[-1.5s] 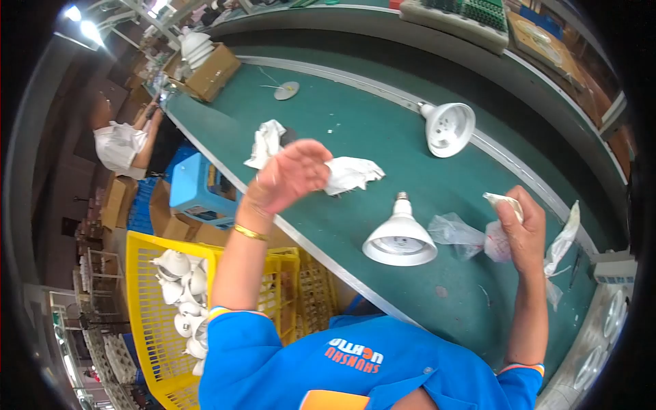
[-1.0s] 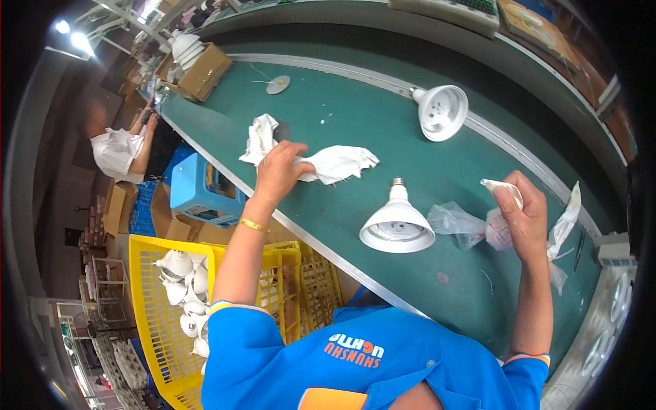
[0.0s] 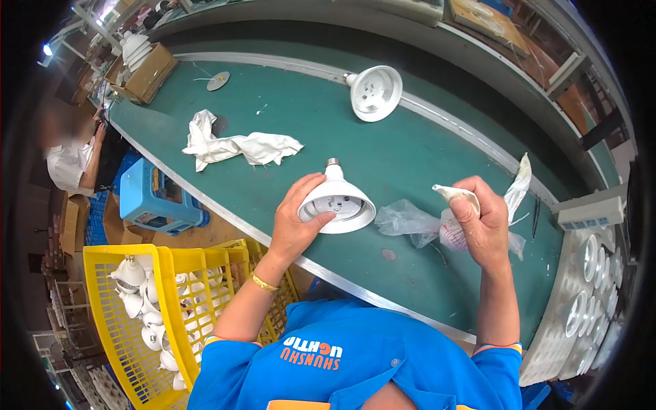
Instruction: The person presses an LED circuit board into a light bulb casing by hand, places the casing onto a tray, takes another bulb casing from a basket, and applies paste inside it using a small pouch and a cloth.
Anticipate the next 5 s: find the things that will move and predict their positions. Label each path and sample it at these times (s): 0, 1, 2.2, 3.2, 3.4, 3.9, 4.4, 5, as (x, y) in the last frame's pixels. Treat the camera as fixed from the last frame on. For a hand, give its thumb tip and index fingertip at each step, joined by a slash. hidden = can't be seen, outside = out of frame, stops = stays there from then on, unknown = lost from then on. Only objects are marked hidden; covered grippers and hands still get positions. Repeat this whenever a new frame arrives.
white bulb casing with LED board: (336, 202) (404, 193) (419, 256) (414, 255) (415, 255) (415, 254) (418, 254) hidden
plastic paste pouch with pointed tip: (455, 219) (483, 224) (452, 238) (445, 239) (445, 239) (444, 237) (439, 236) (437, 236)
left hand: (333, 215)/(322, 176) (400, 206)/(398, 159) (398, 273)/(410, 217) (396, 275)/(409, 213) unknown
right hand: (448, 197)/(450, 199) (473, 207)/(476, 207) (450, 247)/(454, 238) (441, 245)/(449, 243) (441, 246)/(452, 245) (440, 246)/(450, 243) (441, 253)/(443, 240) (440, 254)/(442, 241)

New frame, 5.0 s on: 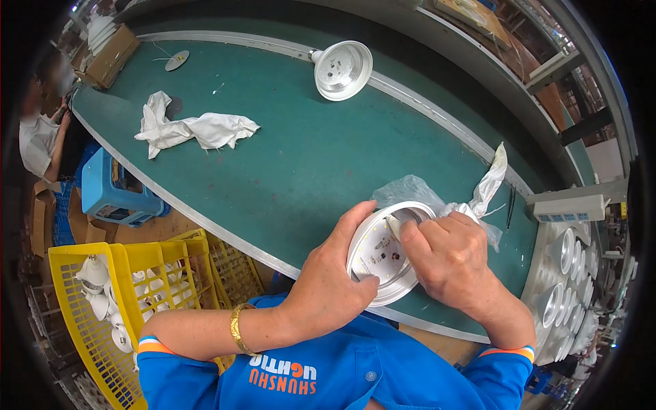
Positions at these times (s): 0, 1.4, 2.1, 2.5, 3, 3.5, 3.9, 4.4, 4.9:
plastic paste pouch with pointed tip: (410, 230) (437, 241) (421, 267) (417, 270) (421, 267) (413, 266) (411, 267) stops
right hand: (413, 249)/(416, 236) (424, 249)/(436, 239) (413, 272)/(405, 250) (406, 274)/(401, 250) (410, 272)/(408, 255) (402, 270)/(410, 256) (400, 273)/(408, 254) (398, 274)/(404, 250) (398, 271)/(403, 249)

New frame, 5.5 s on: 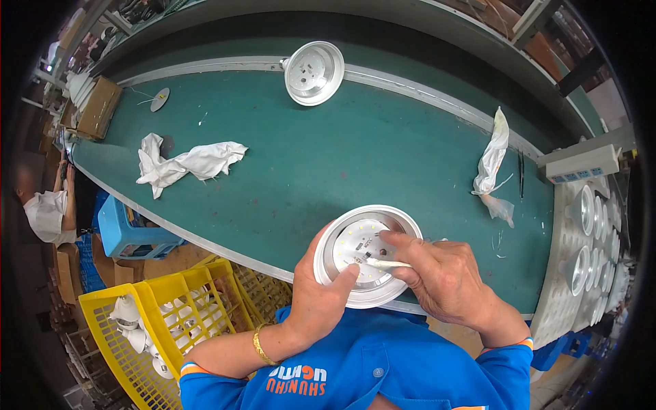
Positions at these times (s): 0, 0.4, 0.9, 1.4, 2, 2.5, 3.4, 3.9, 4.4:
white bulb casing with LED board: (368, 255) (366, 255) (363, 248) (359, 242) (340, 227) (334, 225) (361, 251) (357, 248) (356, 248)
plastic paste pouch with pointed tip: (401, 264) (398, 266) (395, 259) (390, 251) (409, 247) (407, 239) (366, 223) (364, 215) (364, 215)
left hand: (356, 271)/(344, 230) (353, 269)/(339, 225) (348, 265)/(336, 222) (346, 257)/(332, 213) (330, 241)/(314, 214) (320, 239)/(303, 206) (341, 252)/(345, 211) (334, 251)/(338, 211) (334, 253)/(336, 213)
right hand: (392, 272)/(401, 251) (389, 276)/(400, 253) (387, 267)/(391, 241) (382, 258)/(383, 229) (390, 252)/(398, 236) (393, 244)/(402, 231) (372, 247)/(367, 239) (371, 239)/(365, 227) (370, 242)/(365, 230)

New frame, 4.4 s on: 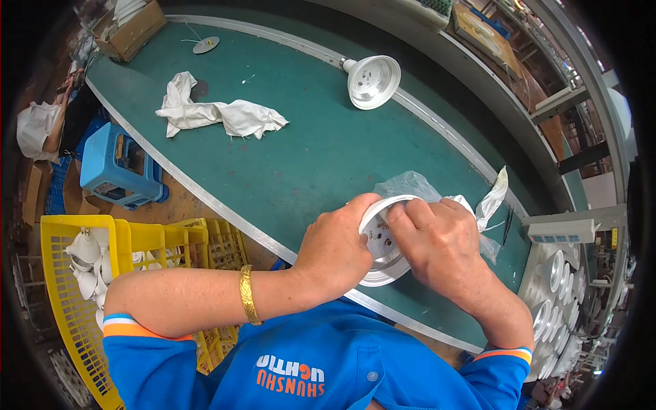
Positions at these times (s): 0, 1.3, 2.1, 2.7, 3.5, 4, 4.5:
white bulb casing with LED board: (384, 239) (384, 209) (372, 203) (381, 206) (381, 236) (371, 249) (369, 251)
plastic paste pouch with pointed tip: (408, 209) (410, 222) (431, 254) (395, 251) (399, 260) (399, 273) (404, 271)
left hand: (363, 238)/(374, 204) (362, 217)/(368, 177) (364, 211)/(351, 188) (370, 216)/(357, 191) (378, 227)/(383, 199) (372, 245)/(388, 219) (370, 243)/(374, 221)
right hand: (404, 234)/(407, 221) (404, 221)/(416, 232) (435, 243)/(427, 235) (380, 251)/(395, 245) (390, 266)/(410, 261) (391, 278)/(411, 271) (395, 276)/(409, 267)

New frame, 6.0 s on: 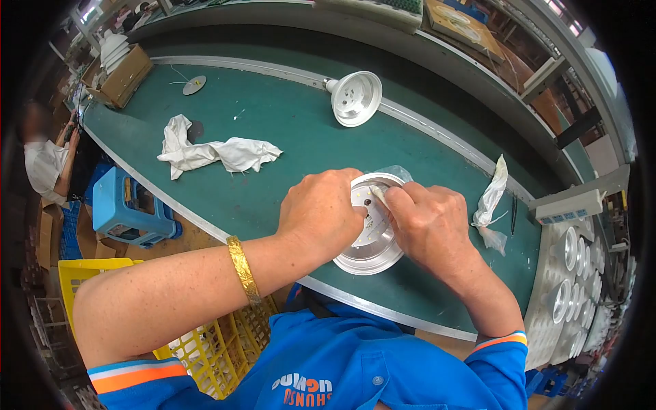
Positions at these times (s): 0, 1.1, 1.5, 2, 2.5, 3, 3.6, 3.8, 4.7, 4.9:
white bulb casing with LED board: (373, 222) (375, 205) (376, 200) (379, 186) (371, 183) (370, 178) (362, 165) (359, 163) stops
plastic paste pouch with pointed tip: (387, 201) (405, 197) (402, 194) (410, 188) (401, 185) (400, 187) (393, 183) stops
right hand: (396, 209)/(401, 203) (398, 195)/(411, 201) (397, 192)/(409, 201) (400, 178)/(412, 189) (392, 174)/(404, 187) (391, 176)/(401, 188) (382, 173)/(395, 186) (380, 173)/(392, 184) stops

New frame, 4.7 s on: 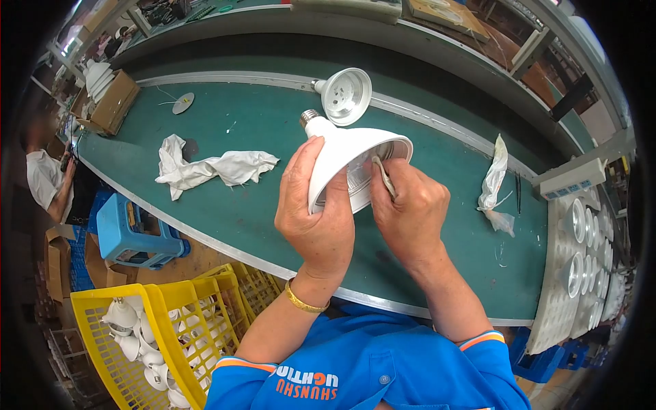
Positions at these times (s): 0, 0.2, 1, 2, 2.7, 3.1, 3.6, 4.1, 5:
white bulb casing with LED board: (353, 161) (353, 160) (353, 159) (353, 154) (347, 166) (369, 177) (376, 200) (369, 210) (377, 213)
plastic paste pouch with pointed tip: (386, 178) (388, 179) (386, 182) (381, 187) (409, 224) (438, 214) (440, 181) (432, 159) (431, 148)
left hand: (341, 162)/(319, 138) (340, 162)/(317, 138) (344, 162)/(317, 139) (347, 162)/(319, 138) (336, 157)/(315, 140) (365, 168)/(352, 154) (377, 191)/(367, 174) (368, 203)/(360, 189) (373, 207)/(364, 191)
right hand: (375, 169)/(389, 183) (375, 168)/(388, 181) (373, 169)/(383, 180) (364, 172)/(370, 175) (403, 198)/(400, 197) (472, 180)/(446, 188) (452, 138)/(440, 149) (428, 119)/(428, 121) (431, 120)/(430, 116)

